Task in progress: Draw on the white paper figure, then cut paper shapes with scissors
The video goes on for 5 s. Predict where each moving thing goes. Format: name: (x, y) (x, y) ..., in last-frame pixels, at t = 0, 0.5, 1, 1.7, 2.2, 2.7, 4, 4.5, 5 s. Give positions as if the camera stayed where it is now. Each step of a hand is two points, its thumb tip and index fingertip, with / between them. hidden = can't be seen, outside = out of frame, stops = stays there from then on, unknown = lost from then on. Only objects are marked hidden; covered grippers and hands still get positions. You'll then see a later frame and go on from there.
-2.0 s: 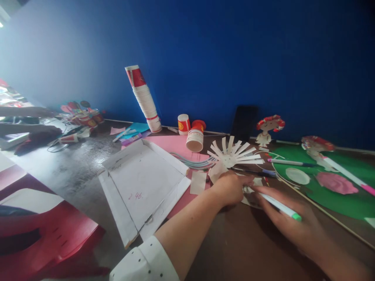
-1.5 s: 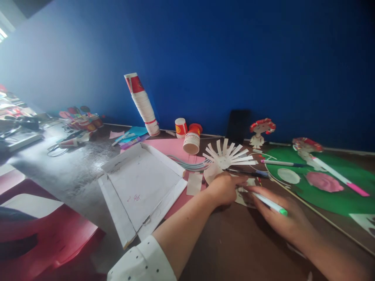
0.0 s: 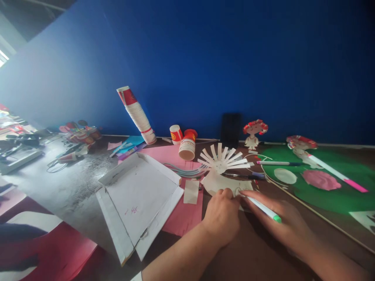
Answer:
white marker with green cap: (262, 207) (264, 196) (259, 195) (258, 193) (259, 191) (261, 191) (266, 192) (260, 191) (262, 191)
right hand: (249, 202)/(239, 192) (247, 189)/(242, 187) (242, 191)/(241, 193) (243, 190)/(242, 191) (244, 189)/(243, 188) stops

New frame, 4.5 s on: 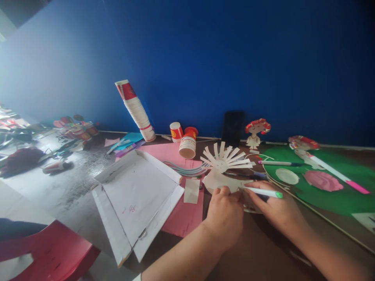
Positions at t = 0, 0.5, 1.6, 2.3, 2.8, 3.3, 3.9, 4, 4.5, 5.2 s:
white marker with green cap: (262, 191) (264, 191) (265, 190) (264, 188) (270, 186) (264, 185) (263, 185) (263, 185) (262, 185) (275, 183)
right hand: (248, 188)/(244, 186) (249, 188)/(246, 186) (251, 185)/(247, 185) (250, 183)/(247, 182) (251, 182)/(250, 183) (248, 183)/(246, 186) (249, 183)/(247, 187) (249, 183)/(247, 187) (249, 182)/(245, 181) (256, 180)/(254, 178)

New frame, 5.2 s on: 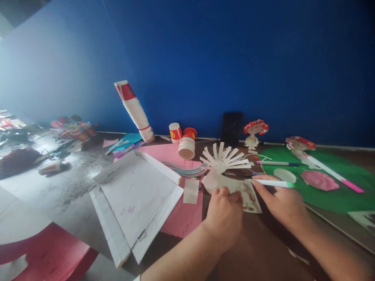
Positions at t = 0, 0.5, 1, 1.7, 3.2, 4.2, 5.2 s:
white marker with green cap: (273, 183) (272, 183) (282, 184) (281, 187) (293, 191) (277, 203) (271, 209)
left hand: (240, 215)/(238, 212) (240, 215)/(238, 212) (240, 215)/(239, 213) (240, 214)/(239, 212) (235, 215)/(241, 206) (235, 209)/(241, 200) (225, 201)/(233, 185)
right hand: (255, 179)/(252, 178) (254, 179)/(251, 179) (262, 182)/(261, 183) (261, 184)/(259, 184) (270, 184)/(265, 180) (259, 195)/(251, 189) (259, 203)/(247, 198)

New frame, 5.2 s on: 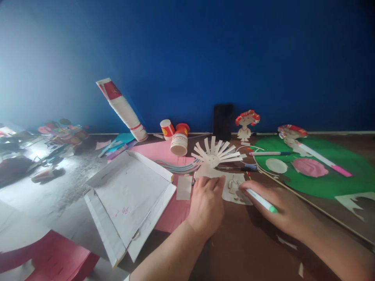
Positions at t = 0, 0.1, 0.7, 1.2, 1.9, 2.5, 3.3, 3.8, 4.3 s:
white marker with green cap: (261, 200) (261, 200) (260, 200) (260, 201) (260, 201) (263, 190) (254, 186) (255, 188) (256, 190)
left hand: (217, 195)/(226, 178) (216, 194)/(224, 179) (222, 197)/(231, 190) (223, 203)/(231, 199) (229, 202)/(233, 197) (231, 200)/(231, 203) (231, 204)/(232, 201) stops
right hand: (249, 194)/(239, 191) (250, 195)/(240, 192) (250, 196)/(237, 188) (250, 195)/(237, 188) (251, 196)/(239, 191) (246, 185)/(239, 181) (240, 184)/(237, 181) (240, 186)/(236, 185) (238, 189)/(236, 188)

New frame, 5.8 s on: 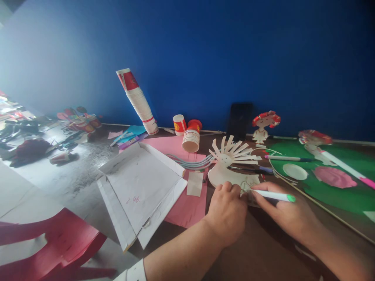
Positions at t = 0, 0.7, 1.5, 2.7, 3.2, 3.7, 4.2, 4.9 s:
white marker with green cap: (273, 195) (272, 195) (271, 197) (284, 200) (277, 201) (275, 202) (273, 202) (271, 201)
left hand: (242, 207)/(243, 203) (242, 207)/(243, 204) (242, 207)/(242, 205) (240, 207)/(244, 199) (251, 209)/(245, 200) (250, 206)/(244, 211) (245, 197)/(242, 205) (235, 184)/(242, 188)
right hand: (252, 190)/(252, 193) (252, 191)/(250, 192) (254, 192)/(251, 195) (266, 192)/(260, 182) (263, 197)/(257, 184) (267, 202)/(258, 185) unknown

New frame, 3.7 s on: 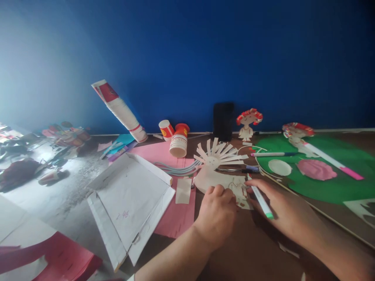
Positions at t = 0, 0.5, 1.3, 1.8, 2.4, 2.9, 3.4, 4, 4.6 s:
white marker with green cap: (261, 201) (260, 201) (258, 201) (259, 198) (269, 198) (267, 199) (267, 199) (267, 200) (276, 184)
small white paper figure: (236, 191) (236, 190) (231, 184) (234, 182) (239, 187) hidden hidden hidden hidden
left hand: (238, 208)/(233, 212) (233, 199)/(230, 207) (221, 188)/(228, 191) (225, 190)/(231, 189) (234, 195)/(235, 197) (239, 208)/(239, 208) (234, 205)/(235, 209) (232, 206)/(234, 207) (238, 212)/(235, 210)

